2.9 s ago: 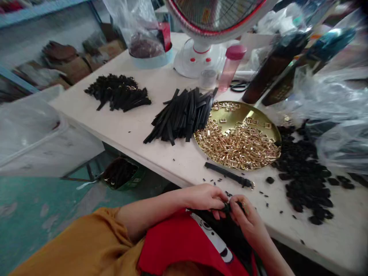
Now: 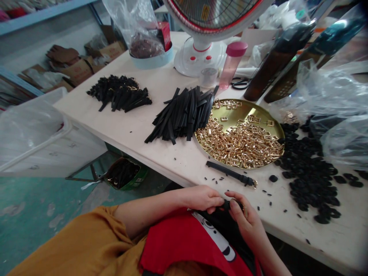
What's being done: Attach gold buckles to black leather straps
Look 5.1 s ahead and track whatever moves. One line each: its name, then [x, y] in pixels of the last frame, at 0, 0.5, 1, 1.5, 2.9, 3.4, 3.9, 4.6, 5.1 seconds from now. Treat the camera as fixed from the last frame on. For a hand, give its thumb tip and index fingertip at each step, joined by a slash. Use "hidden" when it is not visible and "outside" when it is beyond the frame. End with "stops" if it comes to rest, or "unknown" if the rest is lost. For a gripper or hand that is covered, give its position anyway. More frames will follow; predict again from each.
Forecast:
black leather strap with gold buckle: [224, 204] [223, 205] [225, 203] [233, 208] [226, 180] stops
black leather strap: hidden hidden hidden hidden hidden [233, 158] [217, 202] [240, 179] [212, 184]
left hand: [224, 205]/[215, 213] [223, 203]/[219, 214] [224, 208]/[217, 212] [228, 210]/[218, 212] [189, 123]/[188, 119] [206, 163]/[207, 165] [238, 200]/[250, 193] [242, 181]/[247, 184] [232, 191]/[228, 192]
right hand: [232, 202]/[226, 195] [229, 202]/[224, 189] [233, 198]/[228, 186] [240, 200]/[234, 188] unknown

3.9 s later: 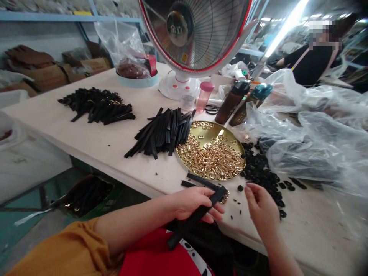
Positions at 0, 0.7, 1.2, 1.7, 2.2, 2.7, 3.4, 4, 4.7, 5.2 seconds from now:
black leather strap: [197, 216] [215, 191] [193, 198] [206, 198] [200, 180] [197, 188] [193, 201] [204, 195] [204, 201] [201, 199]
gold buckle: hidden hidden hidden hidden hidden [208, 189] [207, 199] [220, 189] [209, 198] [204, 197]
left hand: [214, 211]/[223, 203] [217, 192]/[221, 195] [209, 203]/[207, 206] [206, 202]/[210, 187] [201, 180]/[199, 187] [210, 187]/[204, 189] [208, 200]/[201, 201] [205, 197]/[205, 203] [209, 205]/[209, 206] [206, 203]/[203, 207]

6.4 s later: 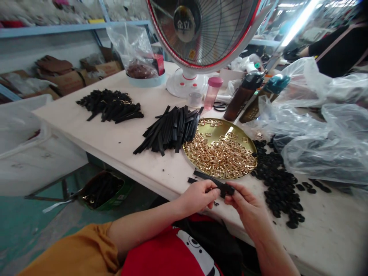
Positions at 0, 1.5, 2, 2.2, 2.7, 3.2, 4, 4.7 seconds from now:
black leather strap: [217, 189] [214, 198] [211, 195] [212, 199] [209, 205] [209, 202] [210, 211] [210, 213]
gold buckle: hidden [217, 197] [213, 198] [217, 202] [219, 208] [224, 200] [232, 210] [231, 216]
left hand: [219, 192]/[218, 197] [214, 200]/[214, 204] [212, 199]/[217, 189] [214, 203]/[215, 190] [215, 211]/[212, 208] [214, 210]/[212, 209] [211, 219]/[211, 223] [211, 220]/[211, 225]
right hand: [233, 190]/[228, 184] [223, 194]/[220, 194] [222, 194]/[217, 197] [229, 195]/[220, 197] [218, 209]/[213, 211] [221, 201]/[220, 208] [218, 205]/[222, 204] [217, 208]/[219, 211]

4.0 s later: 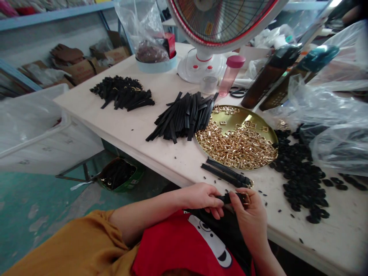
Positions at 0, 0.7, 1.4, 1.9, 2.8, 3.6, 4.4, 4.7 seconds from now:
black leather strap: [222, 199] [222, 200] [222, 204] [222, 202] [222, 202] [222, 210] [221, 207] [222, 207]
gold buckle: [247, 199] [244, 204] [241, 212] [243, 208] [242, 209] [245, 217] [245, 217] [247, 213]
left hand: [223, 205]/[223, 209] [223, 207]/[223, 211] [217, 207]/[213, 215] [225, 209]/[221, 213] [224, 208]/[220, 213] [220, 213]/[216, 221] [226, 218]/[218, 218] [226, 217]/[221, 218]
right hand: [231, 193]/[236, 193] [230, 196]/[231, 199] [227, 204]/[230, 208] [231, 198]/[230, 201] [229, 202]/[226, 204] [230, 209]/[223, 204] [231, 205]/[225, 199] [232, 205]/[224, 198]

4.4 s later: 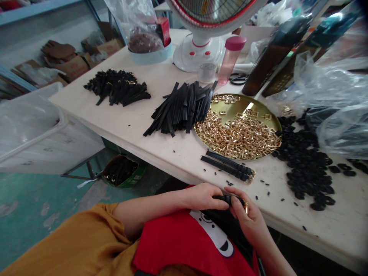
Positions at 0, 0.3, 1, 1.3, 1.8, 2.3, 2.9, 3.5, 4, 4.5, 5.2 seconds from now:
black leather strap: [221, 199] [222, 199] [226, 210] [228, 200] [233, 169] [221, 165] stops
black leather strap: hidden hidden hidden hidden hidden hidden [222, 207] [223, 187] [220, 192] [218, 193] [223, 171]
gold buckle: [246, 208] [248, 204] [243, 209] [244, 203] hidden hidden [249, 178] stops
left hand: [227, 209]/[219, 209] [226, 208]/[221, 209] [225, 215]/[220, 223] [229, 207]/[224, 217] [231, 172]/[227, 164] [162, 108]/[163, 108] [233, 209]/[249, 202] [235, 183]/[246, 177] [232, 188]/[244, 181] [232, 190]/[243, 182] [241, 176]/[235, 172]
right hand: [232, 196]/[226, 190] [233, 196]/[225, 190] [231, 205]/[230, 211] [233, 198]/[227, 197] [246, 174]/[250, 163] unknown

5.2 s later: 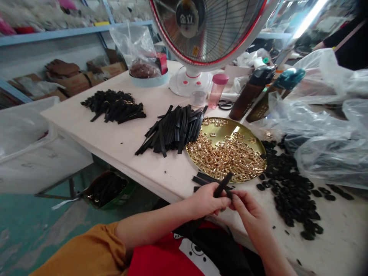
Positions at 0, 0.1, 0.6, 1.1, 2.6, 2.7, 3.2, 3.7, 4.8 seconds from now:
black leather strap: [214, 196] [214, 199] [206, 195] [205, 186] [200, 234] [199, 235] [196, 237] [209, 217] [220, 218]
small black leather keeper: [229, 195] [230, 198] [232, 213] [235, 214] [230, 216] [230, 216] [227, 217] [230, 216] [226, 221]
left hand: [232, 203]/[226, 198] [232, 204]/[227, 203] [200, 166]/[206, 173] [204, 186]/[207, 180] [214, 222]/[217, 226] [215, 221]/[219, 228] [216, 222]/[226, 236] [216, 220]/[215, 224] [220, 221]/[216, 229]
right hand: [233, 196]/[230, 195] [233, 199]/[229, 194] [235, 213]/[231, 207] [236, 213]/[235, 211] [233, 216]/[230, 210] [232, 216]/[230, 210] [231, 218]/[227, 211] [233, 217]/[232, 209] [227, 221]/[224, 216]

